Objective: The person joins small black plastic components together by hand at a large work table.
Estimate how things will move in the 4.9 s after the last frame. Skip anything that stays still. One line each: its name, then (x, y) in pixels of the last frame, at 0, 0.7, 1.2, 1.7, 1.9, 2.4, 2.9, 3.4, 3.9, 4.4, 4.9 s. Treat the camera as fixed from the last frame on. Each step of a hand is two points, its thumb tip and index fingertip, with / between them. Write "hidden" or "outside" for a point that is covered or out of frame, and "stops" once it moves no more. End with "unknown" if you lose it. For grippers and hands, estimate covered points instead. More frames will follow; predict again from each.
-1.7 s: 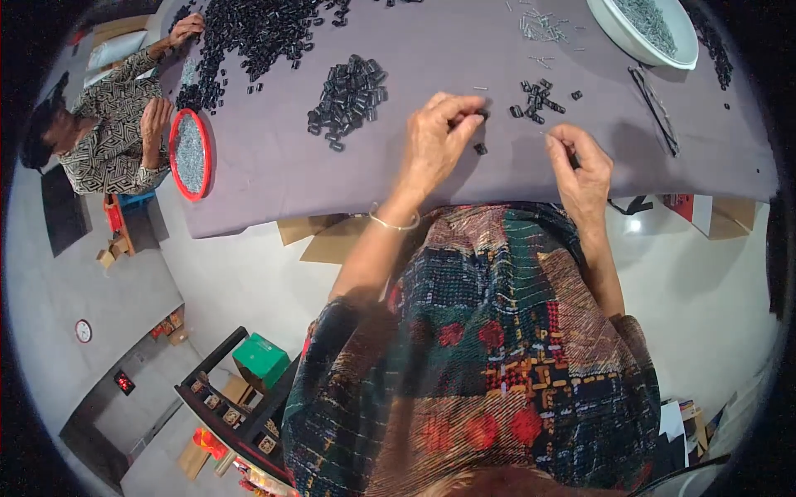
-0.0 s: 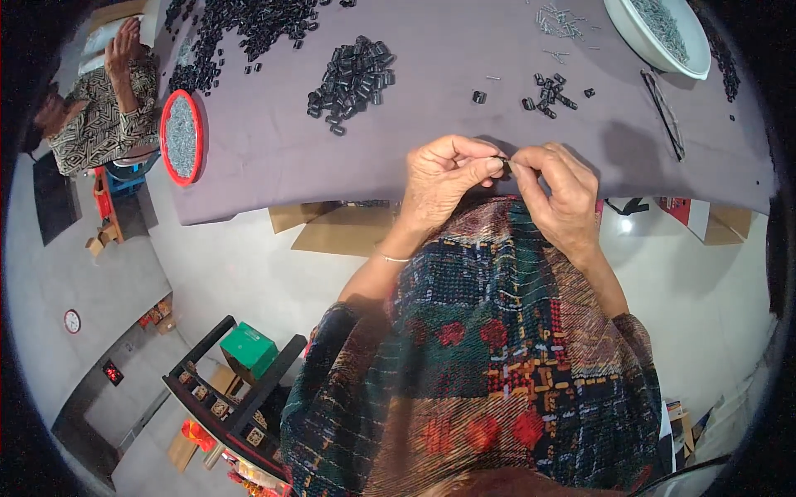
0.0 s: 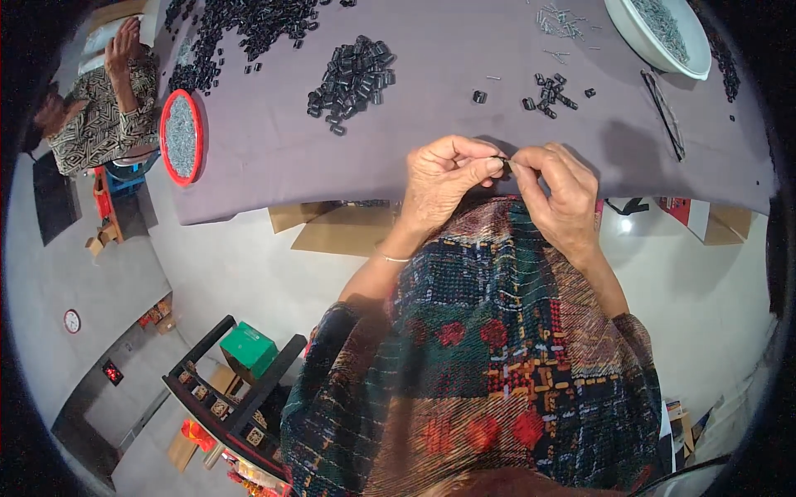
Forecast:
small black plastic link piece: (479, 97) (479, 97) (479, 97) (491, 104) (495, 115) (519, 129) (524, 147) (510, 156) (505, 158) (502, 154) (504, 143)
small black plastic link piece: (500, 159) (492, 163) (462, 142) (455, 146) (457, 146) (478, 138) (492, 146) (499, 154) (496, 156) (495, 153) (498, 142)
thin metal pin: (509, 159) (496, 166) (467, 143) (463, 146) (465, 146) (485, 139) (502, 147) hidden hidden hidden hidden
left hand: (494, 162)/(491, 156) (487, 168)/(486, 163) (454, 143)/(455, 135) (450, 146)/(448, 139) (451, 147)/(450, 141) (467, 139)/(467, 132) (481, 147)/(481, 137) (489, 154)/(488, 145) (488, 158)/(486, 149) (491, 157)/(489, 150) (499, 150)/(494, 142)
right hand: (520, 162)/(524, 159) (504, 168)/(507, 166) (505, 128)/(504, 114) (490, 110)/(491, 93) (499, 125)/(498, 104) (522, 140)/(519, 120) (530, 161)/(528, 142) (521, 165)/(522, 148) (518, 165)/(518, 148) (514, 162)/(511, 146) (513, 147)/(510, 131)

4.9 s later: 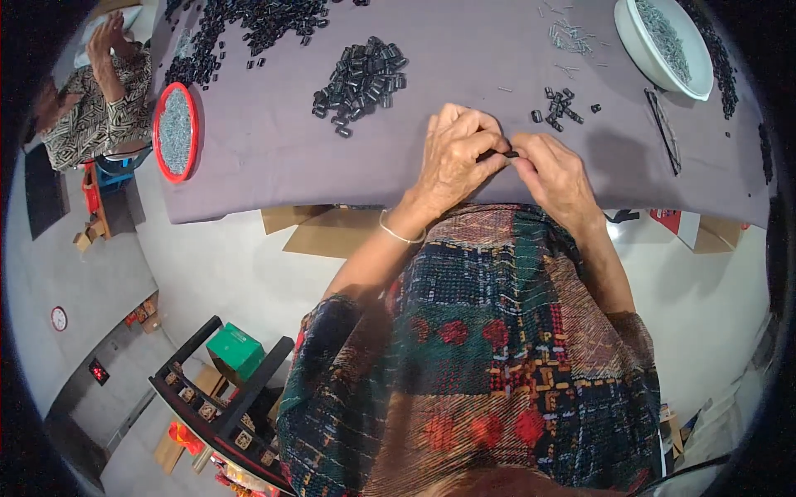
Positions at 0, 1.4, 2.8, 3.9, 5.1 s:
small black plastic link piece: (511, 154) hidden (413, 89) stops
small black plastic link piece: (505, 153) hidden (413, 83) stops
small black plastic link piece: (536, 116) (536, 116) (531, 132) (502, 151) (500, 134)
left hand: (503, 159)/(500, 151) (500, 165)/(484, 155) (503, 131)/(505, 122) (485, 143)/(496, 136) (486, 139)/(492, 126)
right hand: (518, 157)/(517, 142) (507, 161)/(507, 154) (538, 139)/(545, 129) (516, 159)/(520, 145) (518, 142)/(517, 133)

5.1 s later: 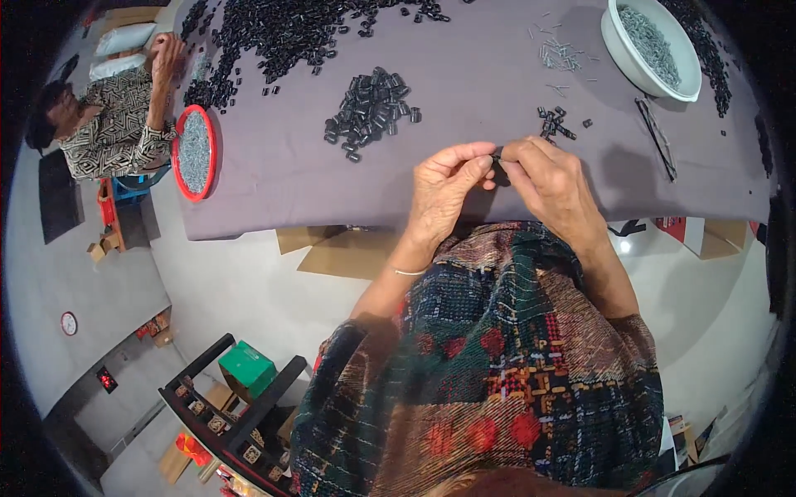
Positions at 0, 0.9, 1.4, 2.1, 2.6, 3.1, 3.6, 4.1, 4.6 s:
small black plastic link piece: (496, 155) (497, 173) (493, 171) (488, 169) (493, 161) (483, 124) (475, 123) stops
small black plastic link piece: hidden hidden hidden hidden (564, 109) (546, 147) (496, 168) (472, 159) (479, 159)
thin metal pin: (501, 115) (501, 115) (501, 115) (501, 115) (501, 115) (501, 115) (501, 115) (495, 132) (494, 160)
left hand: (484, 161)/(490, 148) (484, 173)/(493, 163) (481, 167)/(489, 158) (477, 168)/(485, 159) (479, 157)/(487, 150) (486, 132)/(484, 119) (482, 165)/(498, 160) (460, 158)/(468, 153) (467, 160)/(475, 146)
right hand: (514, 162)/(512, 154) (501, 179)/(505, 172) (502, 182)/(509, 162) (574, 112)/(576, 107) (566, 115)/(568, 107) (546, 155)/(547, 145) (502, 173)/(507, 163) (506, 136)/(505, 127) (509, 162)/(508, 152)

